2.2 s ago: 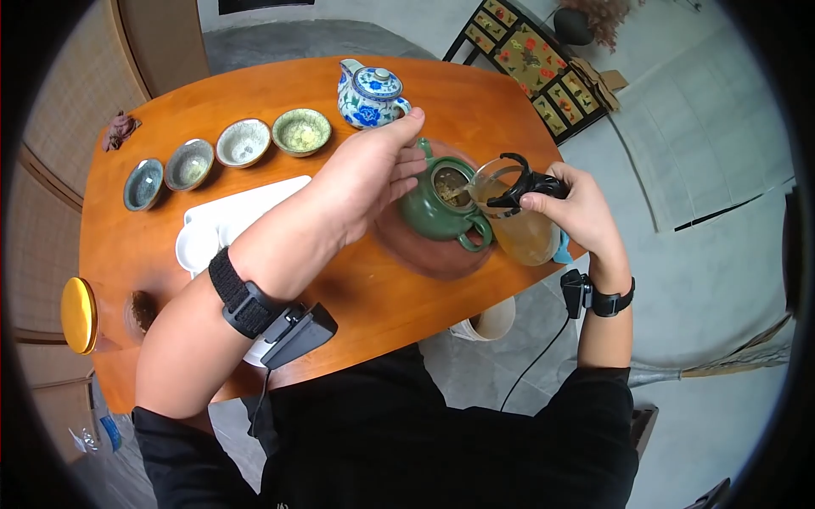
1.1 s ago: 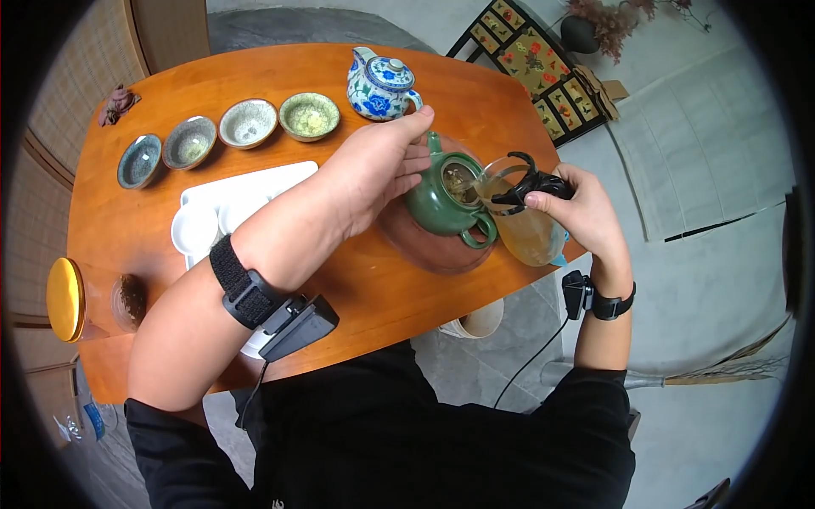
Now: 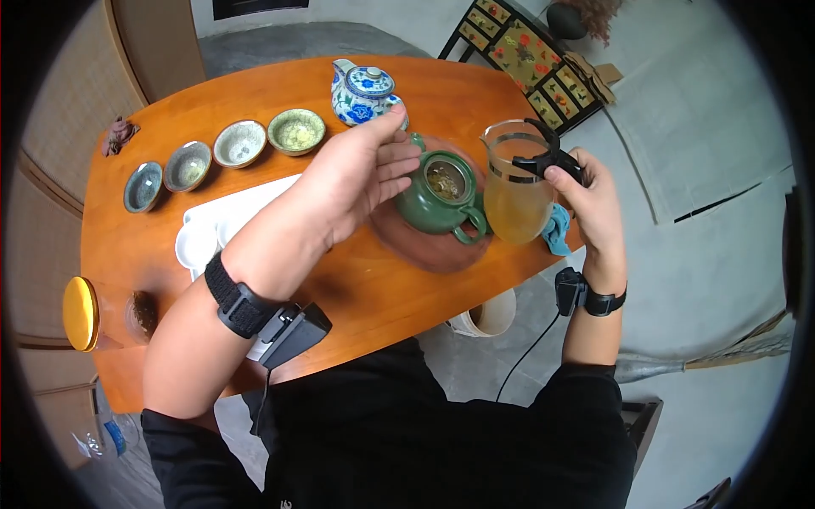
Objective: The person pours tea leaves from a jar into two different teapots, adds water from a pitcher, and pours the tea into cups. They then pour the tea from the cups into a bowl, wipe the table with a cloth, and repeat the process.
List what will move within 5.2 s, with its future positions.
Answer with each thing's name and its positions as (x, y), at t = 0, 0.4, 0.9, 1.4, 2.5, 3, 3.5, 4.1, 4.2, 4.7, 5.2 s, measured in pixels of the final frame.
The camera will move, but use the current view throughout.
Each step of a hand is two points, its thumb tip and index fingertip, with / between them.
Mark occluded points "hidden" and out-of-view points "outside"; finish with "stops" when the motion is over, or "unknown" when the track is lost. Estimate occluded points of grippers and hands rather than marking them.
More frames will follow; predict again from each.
glass pitcher with black handle: (518, 185) (585, 164) (544, 177) (534, 174) stops
green teapot: (437, 195) (437, 195) (437, 195) (437, 195) (437, 195) (437, 195) (437, 195) (436, 193) (434, 188) (333, 114) (182, 137)
green teapot lid: hidden (493, 211) (493, 211) (493, 211) (515, 213) (459, 170) (465, 173) (455, 174) (443, 171) (308, 93) (138, 135)
left hand: (397, 102)/(412, 136) (471, 58)/(476, 101) (472, 116)/(469, 158) (412, 111)/(428, 151) (396, 121)/(415, 163) (391, 143)/(405, 168) (391, 155)/(400, 170) (450, 237)/(439, 199) (442, 238)/(441, 180) (370, 188)/(344, 106) (200, 168)/(154, 125)
right hand: (545, 170)/(559, 178) (621, 160)/(613, 176) (559, 177)/(559, 192) (547, 175)/(547, 189) (509, 215)/(517, 207) (451, 171)/(453, 155) (461, 180)/(476, 157) (461, 209)/(454, 214) (460, 205)/(454, 216) (397, 125)/(389, 135) (198, 133)/(209, 132)

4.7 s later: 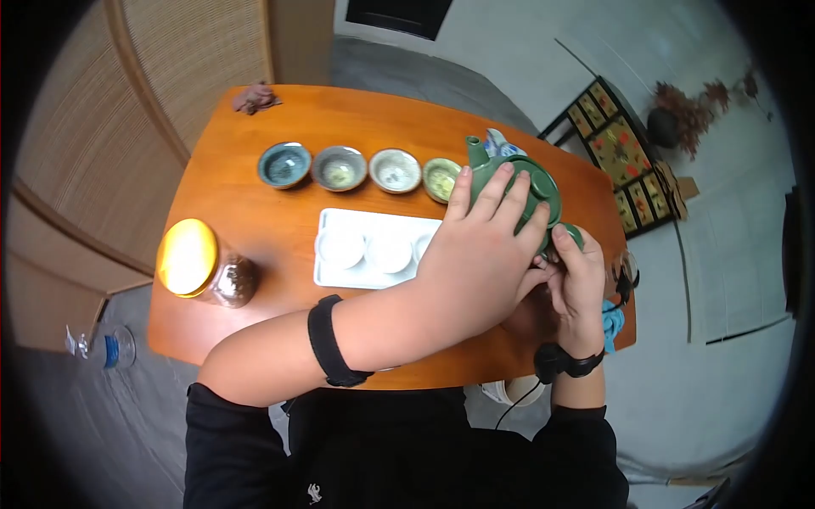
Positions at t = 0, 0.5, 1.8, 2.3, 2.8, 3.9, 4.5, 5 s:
green teapot: (514, 199) (388, 153) (349, 153) (345, 153) (342, 150) (402, 156) (403, 155) (408, 161)
green teapot lid: (527, 190) (359, 135) (307, 140) (302, 140) (298, 137) (360, 139) (357, 142) (366, 148)
left hand: (538, 271)/(543, 208) (418, 201)/(379, 136) (368, 170)/(321, 132) (365, 170)/(313, 132) (361, 168)/(309, 130) (419, 186)/(380, 134) (419, 189)/(378, 138) (422, 191)/(385, 142)
right hand: (559, 228)/(549, 231) (411, 164)/(416, 165) (348, 142)/(360, 144) (342, 141)/(353, 142) (339, 141)/(353, 140) (410, 147)/(420, 150) (405, 149)/(421, 153) (417, 155)/(428, 162)

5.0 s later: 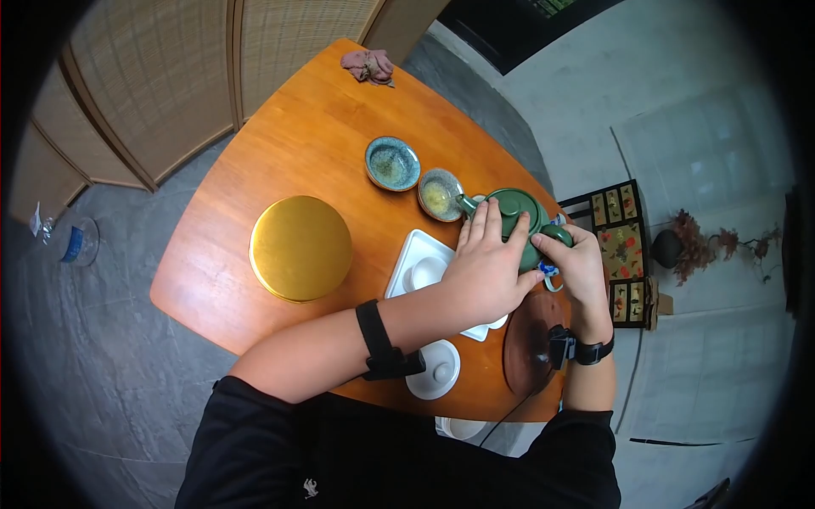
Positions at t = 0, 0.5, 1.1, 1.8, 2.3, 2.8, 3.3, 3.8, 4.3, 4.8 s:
green teapot: (512, 227) (538, 238) (554, 256) (549, 252) (546, 252) (544, 257) (577, 272) (572, 278) (572, 274) (574, 269)
green teapot lid: (511, 214) (542, 225) (552, 241) (544, 238) (542, 237) (546, 244) (579, 260) (567, 265) (564, 261) (564, 256)
left hand: (535, 273)/(520, 213) (560, 283)/(559, 228) (557, 303)/(561, 241) (557, 302)/(548, 238) (554, 303)/(546, 240) (556, 303)/(549, 244) (570, 316)/(585, 265) (560, 323)/(569, 269) (546, 324)/(565, 265) (560, 321)/(562, 261)
right hand: (536, 236)/(540, 245) (565, 251)/(562, 254) (573, 261)/(576, 268) (566, 258)/(571, 265) (565, 258)/(570, 264) (567, 264)/(567, 273) (594, 285)/(595, 292) (582, 285)/(585, 295) (580, 281)/(587, 292) (581, 278)/(592, 286)

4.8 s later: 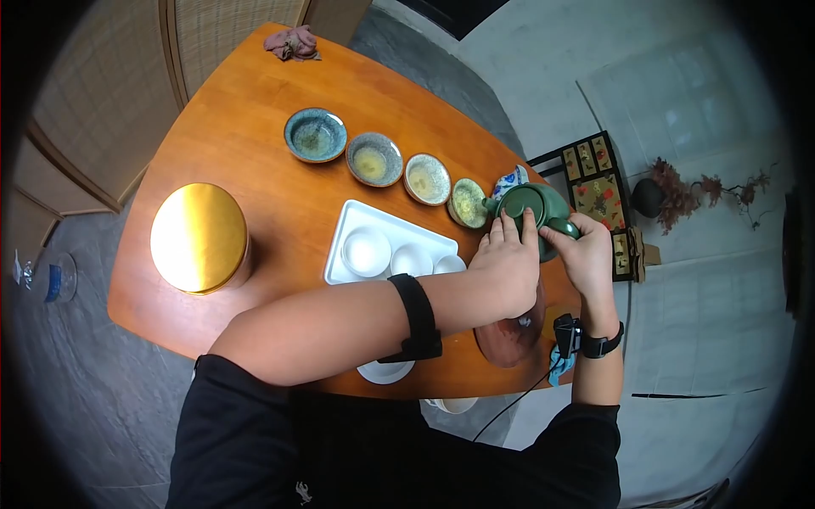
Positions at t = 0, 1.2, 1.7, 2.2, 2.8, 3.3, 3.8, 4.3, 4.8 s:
green teapot: (532, 220) (534, 244) (541, 303) (518, 304) (514, 313) stops
green teapot lid: (522, 207) (544, 234) (555, 300) (532, 302) (530, 309) stops
left hand: (527, 281)/(520, 213) (544, 292)/(553, 238) (539, 344)/(564, 312) (520, 350)/(541, 317) (542, 362)/(560, 329) (483, 356)/(491, 315) (375, 268)/(375, 221) (282, 162)/(268, 150) (280, 160)/(275, 156)
right hand: (545, 230)/(559, 239) (565, 263)/(562, 273) (572, 328)/(561, 342) (546, 329)/(538, 340) (552, 337)/(549, 342) (560, 363)/(571, 357) (524, 312)/(542, 306) (344, 161)/(333, 101) (313, 169)/(290, 110)

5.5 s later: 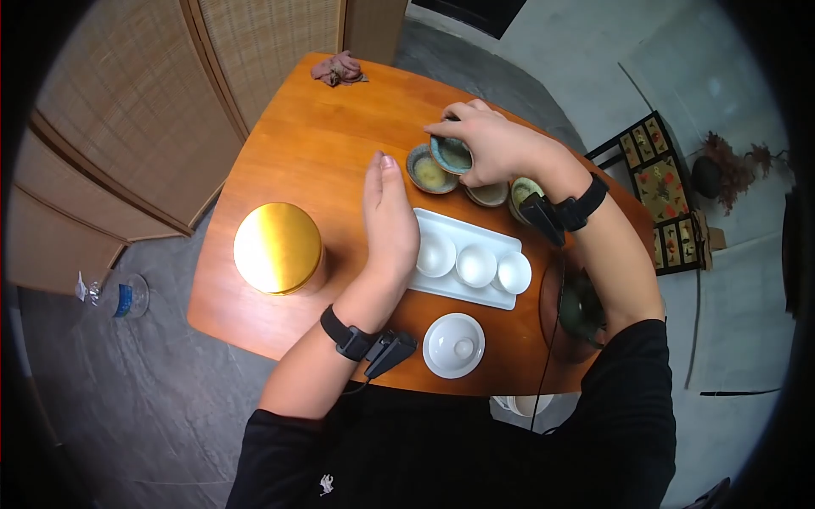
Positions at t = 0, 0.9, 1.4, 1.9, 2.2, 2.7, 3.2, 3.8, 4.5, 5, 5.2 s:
blue-teal glazed teacup: (453, 151) (449, 156) (443, 147) (443, 138) (449, 140) (398, 112) (367, 151) (371, 158) stops
left hand: (380, 162)/(379, 152) (382, 169)/(390, 170) (376, 175)/(386, 172) (377, 177)/(387, 172) (380, 176)/(390, 170) (346, 177)/(353, 168) (347, 181)/(350, 175) (346, 181)/(353, 173) (360, 186)/(364, 182) (359, 182)/(365, 177) (352, 191)/(360, 189)
right hand: (471, 176)/(432, 131) (469, 164)/(434, 141) (452, 150)/(440, 137) (446, 161)/(434, 143) (453, 161)/(429, 130) (393, 145)/(390, 74) (364, 179)/(357, 118) (378, 185)/(371, 118) (427, 195)/(415, 140) (428, 203)/(413, 146) (429, 202)/(413, 144)

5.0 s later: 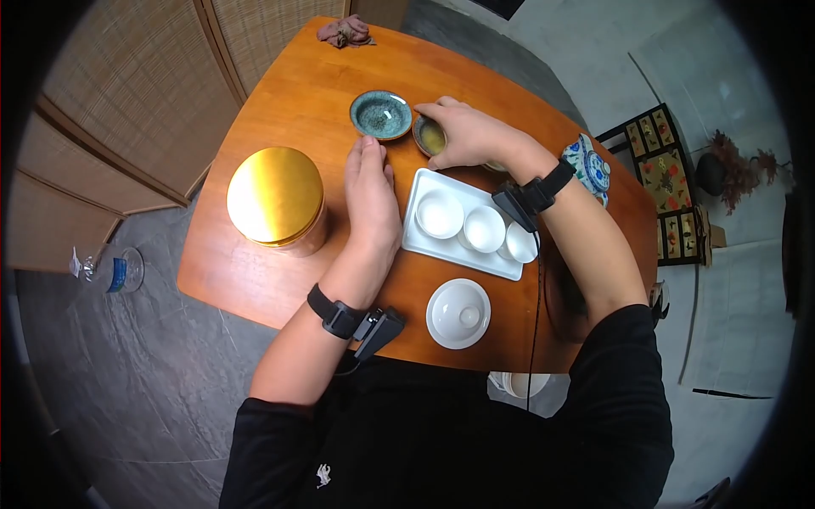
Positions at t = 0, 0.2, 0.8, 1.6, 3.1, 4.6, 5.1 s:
gray glazed teacup: (433, 135) (433, 133) (518, 122) (531, 140) (515, 121) (445, 117) (435, 133)
left hand: (364, 136)/(370, 135) (357, 146)/(364, 147) (422, 110)/(435, 114) (431, 115)/(440, 123) (423, 116)/(441, 125) (348, 127)/(359, 125) (366, 129)/(372, 130)
right hand: (435, 165)/(421, 107) (436, 164)/(421, 105) (509, 150)/(490, 88) (531, 164)/(504, 113) (518, 131)/(504, 110) (440, 144)/(432, 86) (438, 161)/(425, 105)

